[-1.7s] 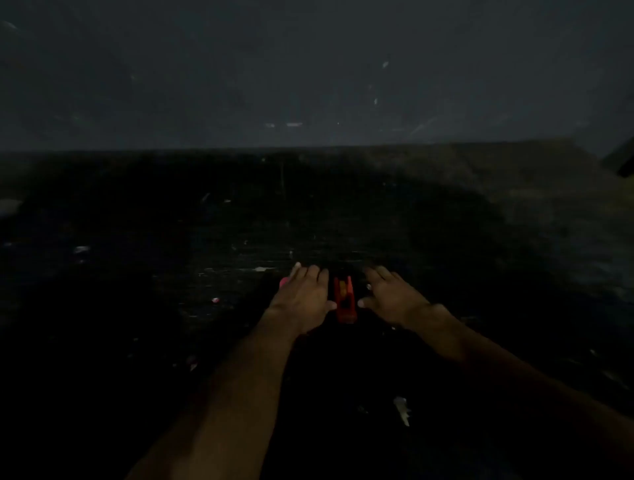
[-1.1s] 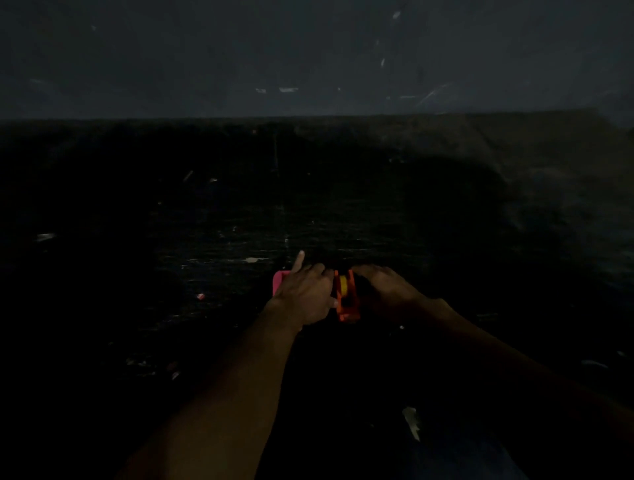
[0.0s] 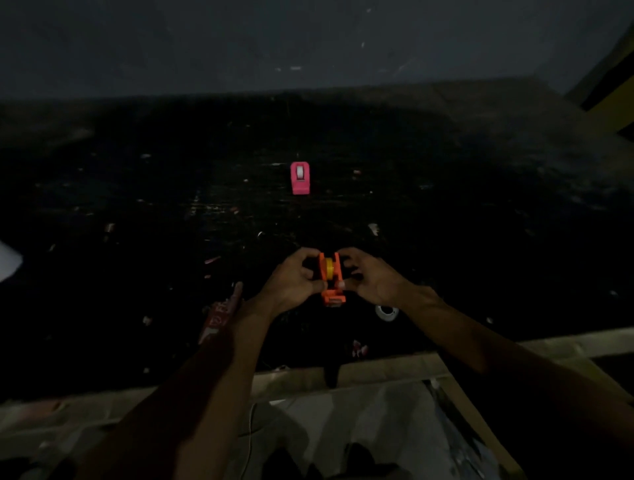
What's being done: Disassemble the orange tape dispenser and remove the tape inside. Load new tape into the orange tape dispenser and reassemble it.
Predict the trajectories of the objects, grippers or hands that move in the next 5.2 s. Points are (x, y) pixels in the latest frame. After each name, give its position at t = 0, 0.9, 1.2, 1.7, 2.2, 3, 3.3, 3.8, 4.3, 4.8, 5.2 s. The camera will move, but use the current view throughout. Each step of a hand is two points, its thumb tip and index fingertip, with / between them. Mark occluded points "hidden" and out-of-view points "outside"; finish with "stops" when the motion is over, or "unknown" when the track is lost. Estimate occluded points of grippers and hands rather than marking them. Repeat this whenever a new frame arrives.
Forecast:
orange tape dispenser body: (336, 280) (332, 287) (332, 292) (329, 288) (326, 288) stops
orange dispenser side cover: (323, 276) (293, 287) (271, 297) (263, 303) stops
yellow tape roll: (330, 268) (327, 276) (325, 282) (323, 279) (294, 273) (332, 261) (358, 278) (362, 291) (365, 303) stops
clear tape roll: (386, 311) (386, 311) (386, 311) (386, 311) (386, 311) (386, 311) (386, 311) (411, 267) (369, 263) (311, 266) (295, 275)
left hand: (326, 286)/(321, 256) (294, 297)/(296, 264) (271, 306)/(273, 269) (326, 280)/(316, 269) (301, 275)/(296, 265) (339, 267)/(332, 253) (365, 286)/(363, 265) (368, 305)/(366, 295) (357, 273)/(350, 263) (313, 274)/(308, 253) (294, 281)/(296, 262)
right hand: (340, 286)/(337, 253) (333, 292)/(332, 258) (333, 299)/(330, 266) (329, 297)/(324, 265) (328, 296)/(324, 267) (383, 308)/(371, 281) (387, 312)/(387, 293) (410, 275)/(416, 263) (375, 275)/(375, 258) (320, 281)/(316, 252) (328, 285)/(329, 256)

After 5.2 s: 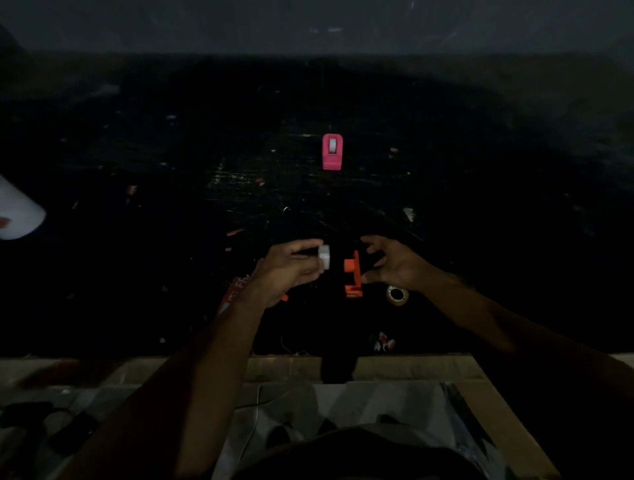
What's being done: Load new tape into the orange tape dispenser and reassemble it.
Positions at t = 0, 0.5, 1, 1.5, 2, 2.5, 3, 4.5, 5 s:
orange tape dispenser body: (355, 274) (354, 268) (360, 265) (344, 265) (345, 262) (349, 258) (349, 252) (359, 261) (357, 259)
orange dispenser side cover: (284, 296) (284, 296) (284, 296) (284, 296) (284, 296) (284, 296) (284, 296) (327, 257) (333, 258)
clear tape roll: (324, 257) (322, 256) (329, 260) (326, 256) (336, 250) (342, 245) (344, 239) (354, 246) (351, 245)
left hand: (323, 263)/(326, 243) (319, 256)/(324, 242) (328, 267)/(333, 246) (323, 266)/(331, 243) (335, 260)/(340, 237) (340, 261)/(344, 233) (318, 262)/(326, 226) (331, 248)/(336, 227) (339, 248)/(340, 228)
right hand: (358, 271)/(360, 240) (355, 273)/(359, 247) (360, 264)/(362, 242) (344, 268)/(342, 238) (345, 269)/(342, 232) (349, 265)/(350, 228) (349, 260)/(351, 221) (362, 266)/(355, 230) (357, 265)/(351, 229)

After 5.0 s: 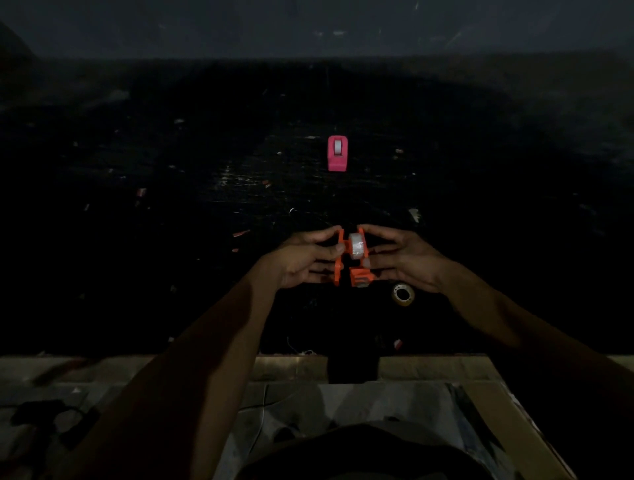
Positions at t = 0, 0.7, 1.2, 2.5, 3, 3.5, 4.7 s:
orange tape dispenser body: (363, 259) (361, 254) (362, 243) (362, 239) (343, 236) (366, 219) (385, 153)
orange dispenser side cover: (339, 257) (348, 251) (349, 240) (349, 236) (318, 230) (350, 209) (383, 128)
clear tape roll: (357, 245) (357, 238) (356, 228) (356, 224) (339, 223) (362, 206) (383, 145)
left hand: (345, 248)/(345, 228) (354, 240)/(356, 232) (355, 259)/(356, 222) (351, 254)/(352, 216) (333, 249)/(339, 217) (357, 229)/(360, 199) (378, 159)/(373, 136)
right hand: (363, 265)/(357, 230) (362, 259)/(359, 226) (361, 247)/(361, 210) (358, 245)/(360, 206) (340, 242)/(345, 212) (366, 222)/(371, 193) (387, 155)/(385, 138)

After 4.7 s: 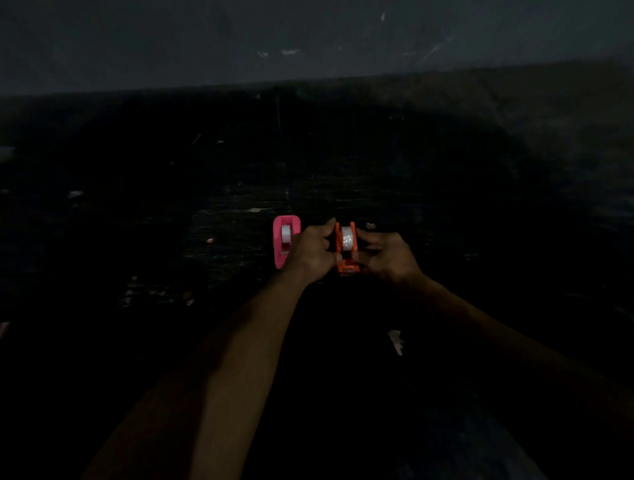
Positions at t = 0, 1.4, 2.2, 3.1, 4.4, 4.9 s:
orange tape dispenser body: (350, 249) (340, 236) stops
orange dispenser side cover: (339, 247) (333, 232) stops
clear tape roll: (347, 239) (341, 224) stops
left hand: (340, 259)/(333, 219) (338, 235)/(334, 218) (334, 236)/(329, 215) (333, 234)/(328, 207) (337, 244)/(332, 211) (336, 244)/(329, 211)
right hand: (351, 257)/(348, 228) (341, 232)/(338, 220) (344, 241)/(339, 232) (349, 260)/(346, 253) (345, 264)/(351, 256) (345, 258)/(340, 245)

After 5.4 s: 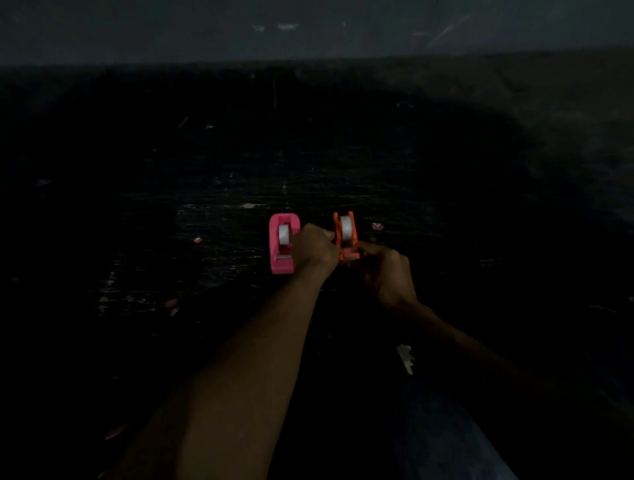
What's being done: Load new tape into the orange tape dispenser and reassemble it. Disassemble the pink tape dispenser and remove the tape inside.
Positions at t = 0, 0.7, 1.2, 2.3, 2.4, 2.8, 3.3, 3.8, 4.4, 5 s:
pink tape dispenser: (284, 243) (284, 243) (284, 243) (308, 378) (308, 422) outside outside outside outside outside
thin white tape roll: (284, 235) (284, 235) (284, 235) (307, 356) (308, 398) outside outside outside outside outside
left hand: (335, 248)/(338, 240) (310, 227)/(303, 210) (261, 239)/(253, 219) (291, 383)/(292, 334) (295, 426)/(296, 373) outside outside outside outside outside
right hand: (352, 264)/(343, 248) (370, 256)/(378, 232) (304, 240)/(314, 211) (321, 380)/(323, 344) (323, 422)/(325, 380) outside outside outside outside outside

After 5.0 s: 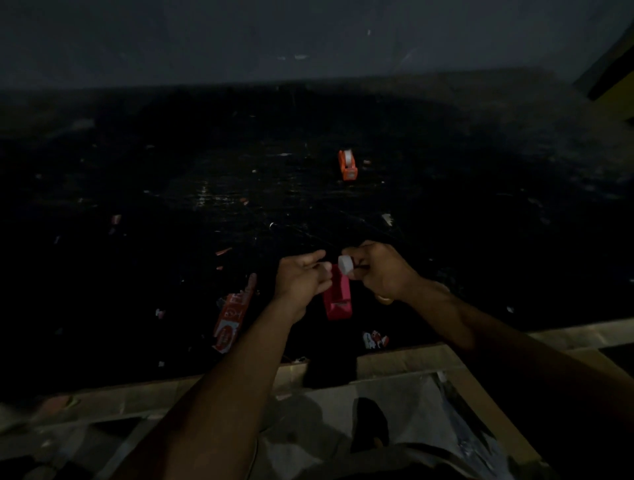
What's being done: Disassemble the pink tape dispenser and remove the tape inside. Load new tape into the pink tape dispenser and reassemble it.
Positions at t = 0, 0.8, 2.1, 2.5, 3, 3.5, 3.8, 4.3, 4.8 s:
thin white tape roll: (345, 264) (364, 260) (362, 295) stops
small translucent tape spool: (329, 267) (330, 262) (368, 265) (395, 276) (378, 264) (347, 264) (333, 261) stops
clear tape roll: (438, 293) (438, 293) (438, 293) (439, 291) (413, 268) (377, 261) (360, 260) (343, 260) (341, 260)
left hand: (329, 270)/(323, 256) (333, 260)/(334, 254) (371, 269)/(370, 260) (393, 278)/(395, 271) (380, 266)/(380, 259) (348, 265)/(351, 255) (334, 263)/(336, 250) (332, 259)/(333, 251) (336, 264)/(335, 255)
right hand: (350, 274)/(342, 251) (360, 267)/(360, 253) (425, 278)/(414, 262) (439, 301)/(432, 277) (413, 276)/(409, 255) (379, 267)/(373, 246) (362, 267)/(355, 247) (346, 267)/(341, 247) (346, 270)/(339, 248)

